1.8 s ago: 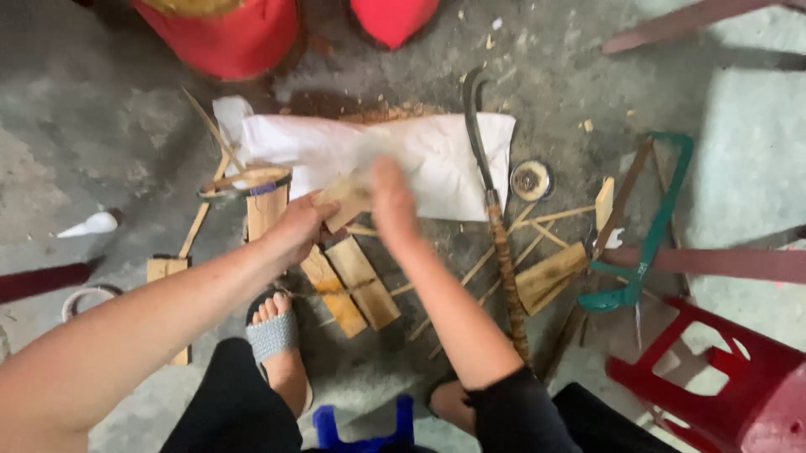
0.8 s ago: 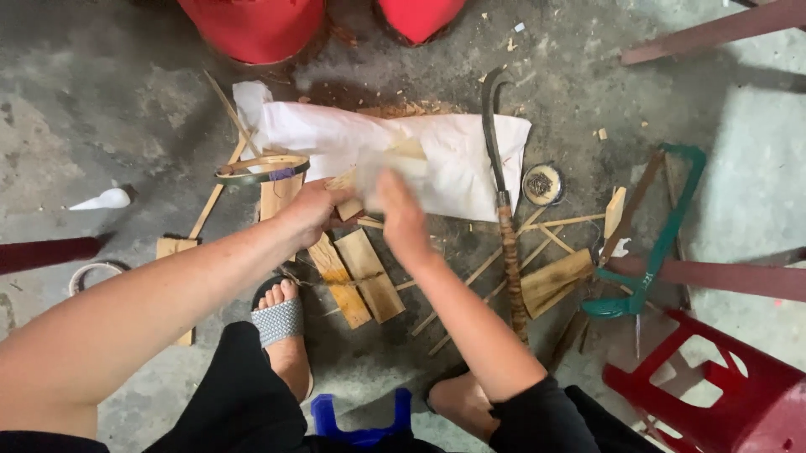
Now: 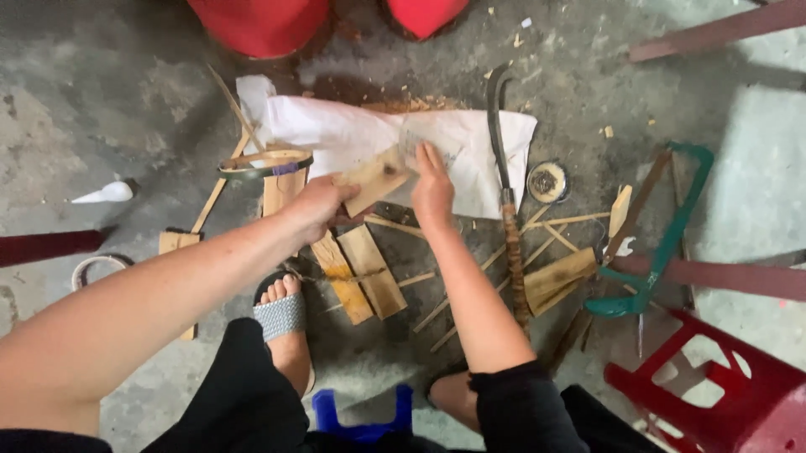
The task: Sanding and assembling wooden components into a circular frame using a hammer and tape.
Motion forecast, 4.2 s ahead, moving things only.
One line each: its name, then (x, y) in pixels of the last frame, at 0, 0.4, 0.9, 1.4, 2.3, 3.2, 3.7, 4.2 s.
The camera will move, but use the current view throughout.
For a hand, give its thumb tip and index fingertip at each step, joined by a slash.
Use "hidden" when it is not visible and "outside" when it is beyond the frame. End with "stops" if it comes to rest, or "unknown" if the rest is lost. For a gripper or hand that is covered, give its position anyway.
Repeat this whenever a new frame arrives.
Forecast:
pale wooden slat with dark knot: (379, 177) (387, 150) (375, 176) (375, 187) (368, 188) (388, 163) (395, 181) (385, 184)
sandpaper sheet: (428, 154) (442, 152) (413, 156) (420, 165) (386, 163) (458, 137) (432, 147) (425, 146)
left hand: (359, 187)/(359, 180) (366, 184)/(372, 161) (350, 227)/(369, 175) (352, 210)/(351, 192) (352, 202)/(350, 183) (356, 188)/(368, 164) (365, 203)/(370, 192) (360, 200)/(364, 189)
right hand: (425, 169)/(418, 146) (455, 164)/(449, 146) (418, 179)/(403, 159) (425, 178)/(406, 159) (380, 184)/(362, 167) (459, 163)/(462, 146) (413, 169)/(398, 154) (410, 175)/(395, 156)

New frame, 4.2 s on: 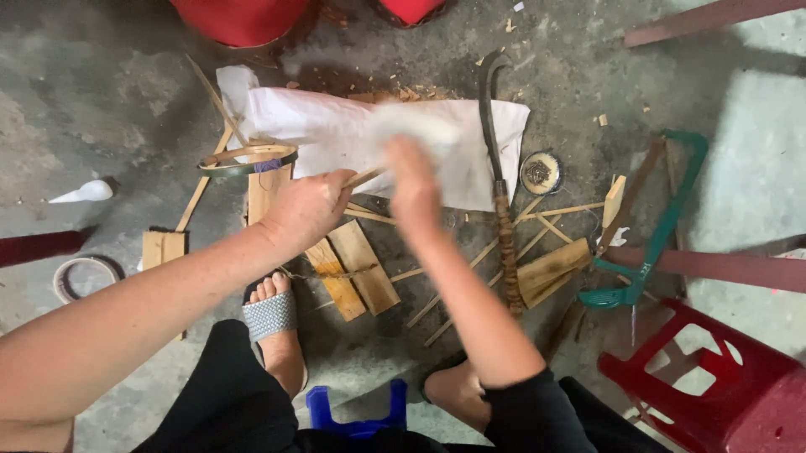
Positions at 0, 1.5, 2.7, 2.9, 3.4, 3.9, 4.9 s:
pale wooden slat with dark knot: (373, 174) (354, 177) (368, 170) (360, 176) (366, 173) (357, 180) (355, 175)
sandpaper sheet: (413, 133) (397, 153) (439, 130) (385, 164) (436, 135) (384, 166) (405, 158)
left hand: (347, 191)/(351, 179) (350, 188)/(350, 176) (341, 187)/(340, 185) (342, 186)/(340, 172) (342, 190)/(340, 179) (341, 185)/(342, 180) (333, 186)/(334, 182)
right hand: (397, 164)/(382, 144) (393, 167)/(375, 143) (422, 146)/(420, 129) (366, 188)/(354, 169) (407, 143)/(400, 132) (368, 196)/(353, 177) (388, 179)/(370, 165)

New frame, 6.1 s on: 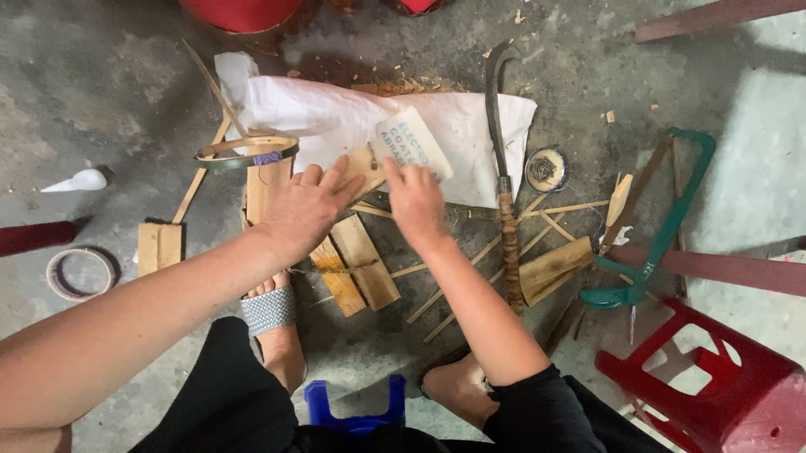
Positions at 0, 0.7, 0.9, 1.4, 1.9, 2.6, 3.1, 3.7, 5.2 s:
pale wooden slat with dark knot: (368, 167) (371, 166) (370, 166) (362, 170) (370, 165) (382, 168) (414, 151) (398, 159) (362, 173)
sandpaper sheet: (411, 146) (426, 150) (423, 142) (390, 141) (425, 142) (410, 193) (408, 197) (411, 202) (393, 135)
left hand: (330, 203)/(359, 183) (340, 198)/(360, 181) (344, 203)/(361, 182) (342, 206)/(361, 182) (341, 200)/(359, 181) (372, 170)/(368, 176) (364, 167)/(335, 148) (353, 173)/(348, 171) (339, 171)/(338, 172)
right hand: (396, 177)/(382, 164) (404, 163)/(399, 157) (401, 167)/(403, 139) (365, 165)/(353, 151) (397, 147)/(403, 138) (396, 186)/(394, 161) (417, 165)/(426, 154) (425, 172)/(426, 162) (378, 170)/(359, 151)

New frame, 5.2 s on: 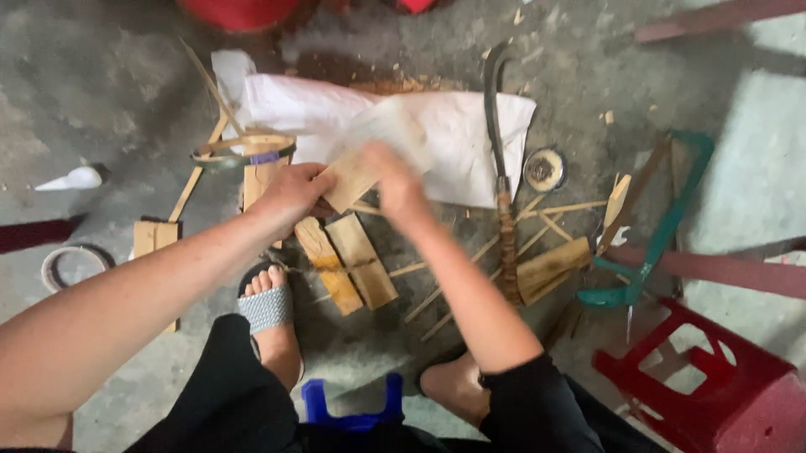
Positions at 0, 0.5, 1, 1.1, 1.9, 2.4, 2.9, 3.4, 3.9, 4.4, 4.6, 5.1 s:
pale wooden slat with dark knot: (360, 174) (376, 162) (378, 163) (379, 161) (302, 258) (197, 225) (307, 246) (402, 233) (406, 238) (403, 242) (408, 239) (456, 452)
sandpaper sheet: (390, 136) (424, 139) (436, 139) (442, 139) (454, 228) (436, 253) (438, 259) stops
green bamboo hoop with attached slat: (256, 164) (256, 164) (256, 164) (256, 164) (256, 164) (256, 164) (256, 164) (256, 164) (253, 164) (264, 181) (261, 197) (506, 385)
left hand: (336, 172)/(336, 172) (350, 185)/(356, 177) (351, 192)/(351, 186) (351, 189)/(350, 183) (242, 265)/(258, 249) (157, 269)/(160, 256) (288, 298)/(289, 283) (253, 191)/(233, 167) (266, 195)/(243, 180) (252, 198)/(240, 188) (265, 220)/(253, 219) (447, 360)/(414, 314)
right hand: (376, 170)/(357, 152) (401, 163)/(393, 142) (411, 164)/(400, 149) (421, 155)/(409, 143) (442, 245)/(433, 226) (414, 273)/(419, 250) (316, 273)/(330, 249) (397, 258)/(402, 240) (405, 258)/(408, 250) (412, 260)/(426, 222) (414, 262)/(396, 243) (458, 372)/(449, 383)

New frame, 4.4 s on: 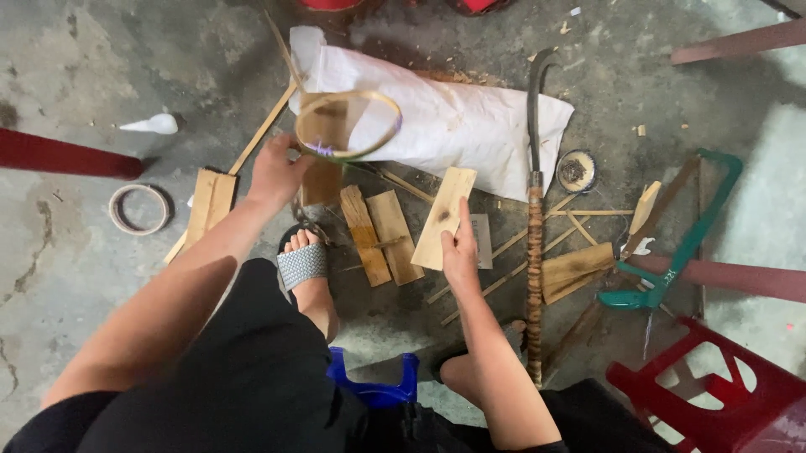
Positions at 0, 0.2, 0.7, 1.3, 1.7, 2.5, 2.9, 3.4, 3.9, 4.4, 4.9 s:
pale wooden slat with dark knot: (443, 218) (454, 208) (506, 368) hidden hidden (459, 295) (473, 161) (445, 155) (444, 155) (444, 159) (444, 162)
green bamboo hoop with attached slat: (335, 136) (348, 130) (583, 240) (581, 296) (507, 232) (456, 178) (414, 121) (404, 133) stops
left hand: (315, 157)/(304, 148) (335, 165)/(322, 167) (514, 264)/(481, 234) (565, 307)/(582, 287) (452, 290)/(515, 203) (464, 140)/(451, 137) (422, 109)/(415, 109) (402, 111)/(401, 109) (404, 113)/(402, 111) (406, 113)/(409, 109) (406, 117)/(410, 112)
right hand: (450, 235)/(468, 201) (456, 230)/(443, 211) (518, 287)/(507, 300) (517, 303)/(518, 317) (501, 293)/(504, 309) (456, 231)/(468, 247) (480, 183)/(476, 173) (455, 166)/(462, 137) (453, 166)/(462, 131) (454, 170)/(459, 135) (451, 172)/(458, 137)

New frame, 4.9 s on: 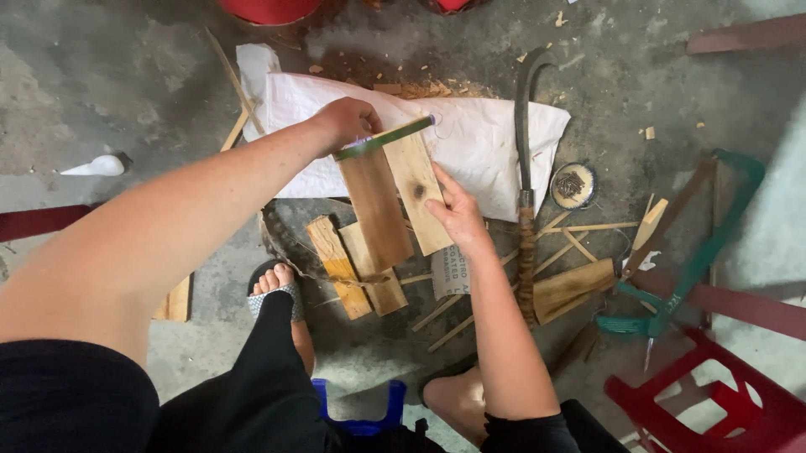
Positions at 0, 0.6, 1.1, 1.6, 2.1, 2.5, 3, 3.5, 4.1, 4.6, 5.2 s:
pale wooden slat with dark knot: (418, 191) (417, 191) (410, 170) (411, 190) (416, 194) (410, 194) (423, 190) (412, 190) (412, 190) stops
green bamboo hoop with attached slat: (374, 170) (372, 169) (374, 164) (370, 165) (373, 154) (368, 144) stops
left hand: (375, 139)/(380, 132) (373, 144)/(381, 134) (370, 146)/(379, 136) (316, 104)/(305, 120) (376, 196)/(380, 164) (373, 168)/(374, 143) (387, 179)/(379, 135) (381, 183)/(374, 139) (375, 169)/(374, 144) stops
right hand: (426, 202)/(433, 162) (429, 202)/(433, 161) (406, 164)/(395, 143) (414, 170)/(392, 133) (412, 163)/(388, 135) (409, 161)/(390, 133) (427, 193)/(417, 174) (580, 207)/(580, 202) (567, 196)/(567, 198) (568, 198)/(569, 197) (577, 192)/(575, 192)

